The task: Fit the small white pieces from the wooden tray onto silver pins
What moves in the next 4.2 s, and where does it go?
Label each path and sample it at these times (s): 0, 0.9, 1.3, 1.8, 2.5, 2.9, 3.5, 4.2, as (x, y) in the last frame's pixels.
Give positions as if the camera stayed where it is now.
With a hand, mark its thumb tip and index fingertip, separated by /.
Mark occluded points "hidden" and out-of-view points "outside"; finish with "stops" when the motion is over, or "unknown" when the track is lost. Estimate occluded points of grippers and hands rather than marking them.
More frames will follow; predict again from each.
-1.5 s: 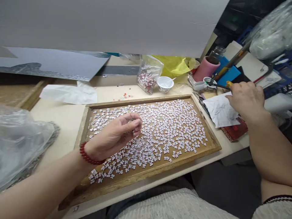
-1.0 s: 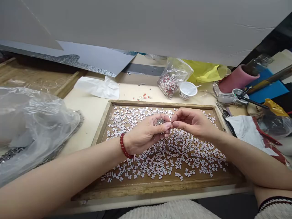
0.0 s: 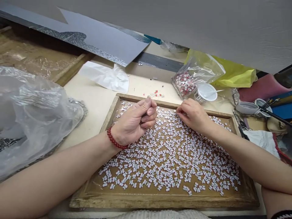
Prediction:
handful of silver pins: (149, 120) (146, 115) (149, 116) (151, 117) (153, 121) (153, 125) (148, 124) (151, 119)
left hand: (150, 99)/(154, 106) (150, 102)/(156, 99) (152, 103)/(157, 101) (154, 104)/(158, 104) (153, 105)/(161, 105) (163, 114)/(166, 114) (158, 110)/(163, 110) (154, 105)/(160, 111)
right hand: (179, 112)/(179, 114) (152, 119)/(150, 120) (156, 112)/(157, 113) (158, 113)/(159, 114) (160, 111)/(158, 112) (165, 110)/(167, 111) (184, 112)/(183, 113) (182, 112)/(181, 112)

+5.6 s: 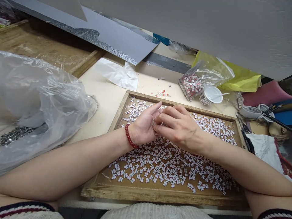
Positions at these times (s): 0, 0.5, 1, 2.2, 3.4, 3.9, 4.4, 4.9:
handful of silver pins: hidden (163, 119) (168, 121) (166, 123) (163, 119) (166, 124) stops
right hand: (158, 128)/(158, 130) (167, 112)/(170, 113) (174, 107)/(176, 109) (174, 116)/(179, 114) (187, 124)/(186, 126) (187, 122)/(187, 119) (181, 120)/(183, 121) (181, 123)/(182, 122)

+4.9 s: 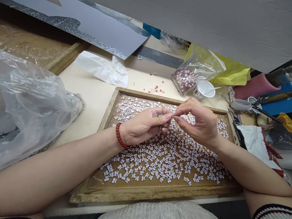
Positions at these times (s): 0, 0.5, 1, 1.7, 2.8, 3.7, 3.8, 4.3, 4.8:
handful of silver pins: (160, 120) (153, 115) (153, 114) (154, 114) (158, 119) (153, 114) stops
left hand: (174, 116)/(173, 120) (161, 104)/(166, 104) (159, 101)/(162, 108) (158, 102)/(166, 102) (172, 110)/(172, 113) (161, 103)/(165, 104) (161, 103)/(165, 105) (158, 102)/(164, 105) (154, 98)/(165, 102)
right hand: (174, 118)/(175, 118) (177, 119)/(177, 120) (176, 118)/(176, 119) (160, 115)/(159, 116) (171, 110)/(171, 111) (171, 117)/(169, 118) (171, 117)/(169, 118) (170, 117)/(169, 119) (171, 113)/(171, 111)

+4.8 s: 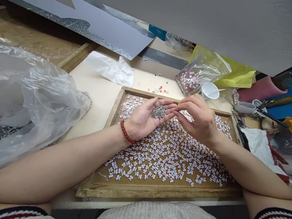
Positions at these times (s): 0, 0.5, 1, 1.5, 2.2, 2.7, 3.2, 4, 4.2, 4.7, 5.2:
handful of silver pins: (159, 112) (161, 115) (161, 114) (157, 117) (158, 114) (159, 115) (162, 116) (163, 120) (162, 118) (156, 115) (156, 114)
left hand: (159, 98)/(170, 102) (166, 104)/(171, 104) (167, 106)/(172, 106) (168, 103)/(170, 111) (163, 100)/(171, 107) (160, 99)/(170, 105) (169, 107)/(174, 106) (176, 114)/(176, 115) (171, 107)/(176, 112) (164, 101)/(168, 106) (163, 99)/(169, 107)
right hand: (176, 113)/(176, 111) (172, 108)/(171, 108) (190, 106)/(189, 108) (188, 111)/(187, 113) (186, 111)/(185, 111) (164, 119)/(164, 120) (173, 110)/(172, 111) (178, 113)/(178, 113) (186, 110)/(185, 111) (191, 110)/(191, 112) (189, 110)/(188, 112)

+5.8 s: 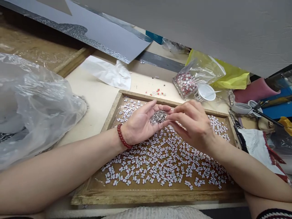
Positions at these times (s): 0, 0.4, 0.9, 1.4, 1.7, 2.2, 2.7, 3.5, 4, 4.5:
handful of silver pins: (158, 117) (159, 118) (156, 121) (155, 121) (155, 120) (158, 117) (159, 118) (159, 120) (154, 122) (155, 121)
left hand: (158, 101)/(168, 107) (163, 106)/(168, 108) (165, 111)/(172, 111) (167, 108)/(166, 117) (164, 106)/(167, 116) (160, 102)/(169, 110) (161, 105)/(168, 108) (167, 109)/(174, 113) (166, 107)/(167, 113) (167, 109)/(173, 111)
right hand: (171, 121)/(170, 120) (166, 115)/(166, 117) (189, 106)/(188, 108) (188, 111)/(189, 112) (187, 111)/(188, 113) (185, 116)/(184, 117) (167, 115)/(168, 116) (186, 110)/(186, 112) (189, 113)/(188, 114) (186, 113)/(185, 114)

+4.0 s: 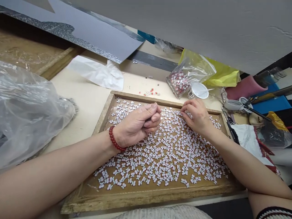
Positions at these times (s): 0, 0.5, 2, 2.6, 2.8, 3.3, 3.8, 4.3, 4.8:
handful of silver pins: (147, 122) (148, 122) (154, 124) (153, 124) (154, 125) (147, 120) (146, 119) (146, 119) (148, 129)
left hand: (159, 107)/(160, 113) (160, 109)/(166, 111) (164, 114)/(168, 116) (166, 115)/(164, 119) (166, 115)/(164, 120) (155, 104)/(157, 107) (157, 104)/(156, 110) (158, 105)/(155, 111) (168, 114)/(162, 121)
right hand: (183, 112)/(182, 113) (181, 112)/(179, 113) (167, 113)/(168, 114) (168, 114)/(169, 116) (168, 116)/(169, 118) (186, 112)/(185, 113) (183, 111)/(183, 113) (183, 112)/(183, 113) (166, 117)/(166, 115)

